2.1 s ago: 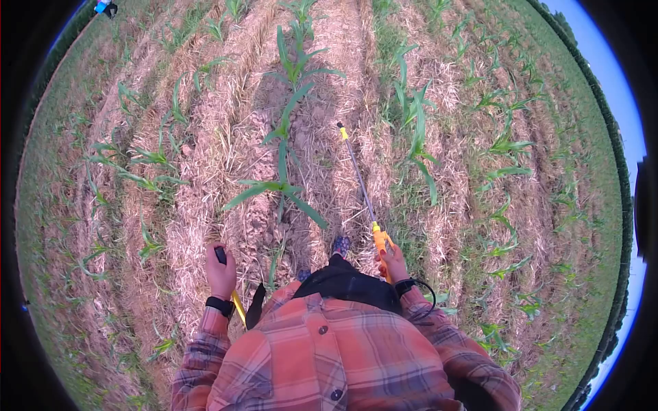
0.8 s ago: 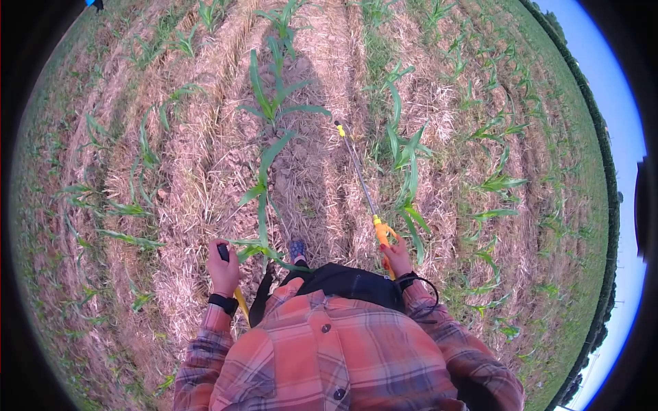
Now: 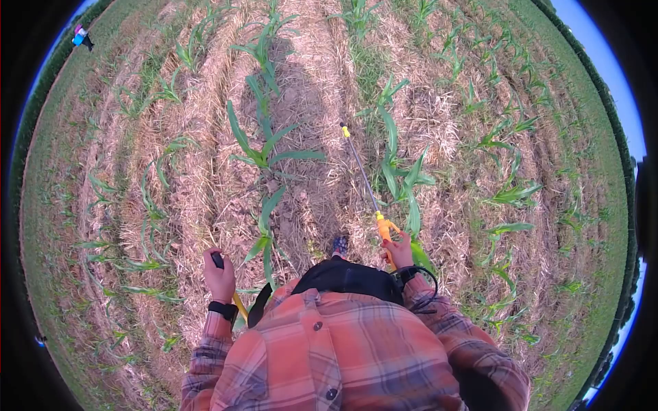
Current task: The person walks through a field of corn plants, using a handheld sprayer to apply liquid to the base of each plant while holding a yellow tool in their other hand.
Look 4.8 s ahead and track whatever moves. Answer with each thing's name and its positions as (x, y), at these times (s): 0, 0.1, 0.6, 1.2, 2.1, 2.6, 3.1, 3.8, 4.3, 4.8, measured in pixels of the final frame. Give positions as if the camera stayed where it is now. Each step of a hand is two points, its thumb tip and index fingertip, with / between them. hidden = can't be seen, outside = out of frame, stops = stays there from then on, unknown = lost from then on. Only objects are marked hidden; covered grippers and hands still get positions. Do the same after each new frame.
spray wand with orange-yellow handle: (371, 193) (382, 192) (398, 166) (345, 116) (357, 79) (376, 70) (359, 54) (326, 35) (342, 19) (363, 9)
yellow pump lever with black grip: (218, 261) (225, 250) (241, 192) (212, 148) (238, 88) (262, 64) (252, 49) (233, 40) (262, 6) (271, 2)
left hand: (225, 257)/(219, 253) (233, 247)/(228, 243) (248, 192)/(244, 186) (218, 147)/(214, 142) (245, 87)/(240, 83) (268, 64)/(264, 60) (257, 48)/(253, 46) (238, 39)/(235, 38) (266, 6)/(263, 4) (275, 2)/(272, 0)
right hand: (385, 240)/(399, 233) (394, 238)/(408, 232) (409, 210)/(420, 208) (365, 152)/(377, 150) (375, 106)/(379, 106) (391, 99)/(392, 99) (375, 75)/(375, 77) (346, 47)/(346, 49) (360, 30)/(359, 33) (371, 19)/(372, 24)

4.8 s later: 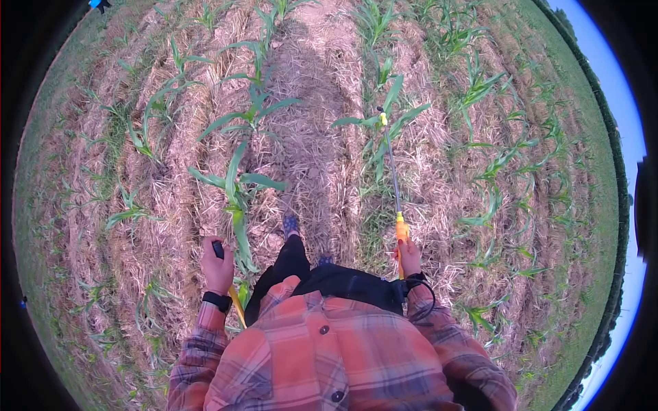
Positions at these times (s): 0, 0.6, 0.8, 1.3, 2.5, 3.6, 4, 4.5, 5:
spray wand with orange-yellow handle: (396, 188) (335, 139) (319, 129) (339, 97) (357, 49) (345, 17) (372, 14) (362, 4) outside
yellow pump lever with black grip: (218, 251) (193, 194) (189, 189) (196, 136) (238, 43) (242, 12) outside outside outside
left hand: (226, 245)/(220, 239) (199, 192)/(194, 188) (195, 186)/(191, 181) (204, 135)/(199, 131) (244, 42)/(242, 40) (247, 13)/(244, 11) outside outside outside
right hand: (400, 240)/(399, 239) (355, 186)/(360, 176) (344, 175)/(352, 164) (359, 134)/(364, 128) (371, 74)/(372, 77) (359, 34)/(359, 37) (380, 28)/(384, 32) (367, 15)/(377, 19) outside

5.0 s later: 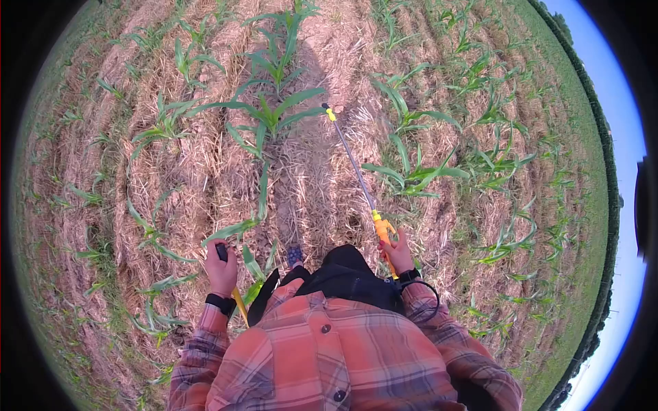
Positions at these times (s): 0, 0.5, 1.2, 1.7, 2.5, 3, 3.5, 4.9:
spray wand with orange-yellow handle: (365, 189) (391, 150) (401, 138) (396, 112) (364, 72) (393, 69) (411, 58) (387, 6)
yellow pump lever with black grip: (222, 253) (245, 177) (281, 121) (265, 87) (232, 69) (252, 39) (277, 16) outside
left hand: (229, 250)/(224, 245) (254, 173)/(249, 167) (291, 124)/(286, 117) (273, 88)/(270, 83) (239, 69)/(235, 64) (259, 41)/(256, 38) (284, 18)/(281, 15) outside
right hand: (382, 242)/(397, 230) (404, 197)/(413, 192) (412, 184)/(422, 180) (406, 152)/(417, 152) (378, 104)/(392, 104) (400, 98)/(411, 102) (411, 82)/(420, 89) (395, 17)/(398, 23)

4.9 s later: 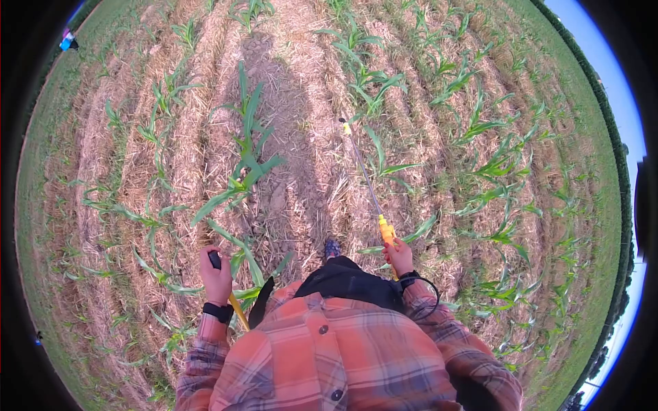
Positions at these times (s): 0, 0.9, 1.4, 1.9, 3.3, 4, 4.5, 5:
spray wand with orange-yellow handle: (372, 194) (324, 120) (318, 99) (371, 73) (315, 20) (337, 8) outside outside
yellow pump lever with black grip: (215, 260) (189, 165) (210, 130) (224, 41) (208, 0) outside outside outside
left hand: (224, 256)/(218, 252) (196, 162)/(192, 157) (216, 129)/(212, 125) (233, 42)/(229, 38) (215, 1)/outside outside outside outside
right hand: (385, 243)/(390, 237) (348, 159)/(355, 152) (344, 130)/(351, 122) (388, 104)/(392, 101) (332, 32)/(335, 32) (349, 16)/(359, 17) outside outside

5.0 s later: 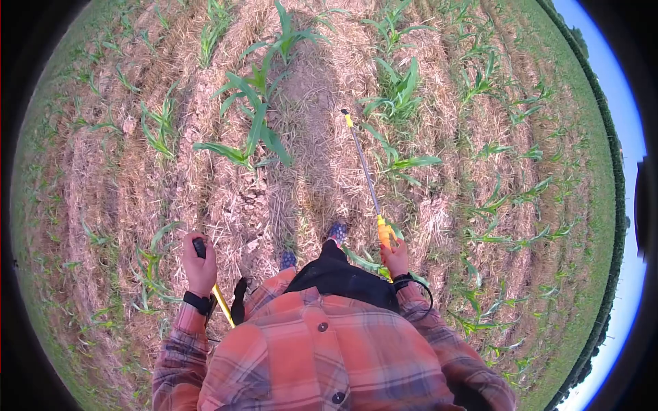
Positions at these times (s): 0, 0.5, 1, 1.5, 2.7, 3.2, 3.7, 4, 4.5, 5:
spray wand with orange-yellow handle: (372, 194) (391, 165) (387, 137) (376, 99) (405, 64) (381, 35) (361, 20) (388, 14) (412, 8) outside
yellow pump lever with black grip: (199, 249) (247, 195) (245, 137) (199, 80) (295, 24) (271, 6) outside outside outside outside
left hand: (208, 245)/(203, 240) (257, 191)/(253, 185) (252, 136)/(248, 130) (213, 78)/(208, 72) (301, 26)/(298, 22) (277, 7)/(274, 4) outside outside outside outside
right hand: (382, 246)/(397, 237) (402, 213)/(414, 207) (399, 182)/(413, 179) (389, 138)/(404, 136) (418, 95)/(427, 94) (393, 55)/(404, 58) (378, 34)/(389, 39) (399, 28)/(406, 35) (412, 18)/(421, 24) outside

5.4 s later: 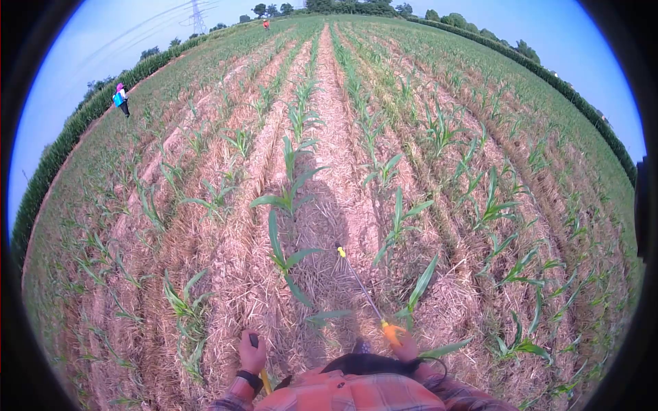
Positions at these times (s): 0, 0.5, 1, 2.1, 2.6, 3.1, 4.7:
spray wand with orange-yellow handle: (371, 303) (431, 268) (367, 230) (391, 184) (369, 161) (313, 142) (336, 113)
yellow pump lever with black grip: (254, 341) (254, 301) (261, 256) (278, 185) (272, 154) (266, 143) (286, 107)
left hand: (261, 341)/(257, 337) (264, 300)/(257, 295) (266, 254)/(262, 252) (283, 186)/(280, 183) (276, 154)/(273, 153) (269, 142)/(267, 141) (288, 104)/(285, 106)
right hand: (390, 346)/(405, 332) (428, 307)/(432, 302) (378, 266)/(381, 265) (393, 206)/(394, 209) (371, 179)/(373, 182) (329, 149)/(333, 151) (347, 119)/(351, 119)

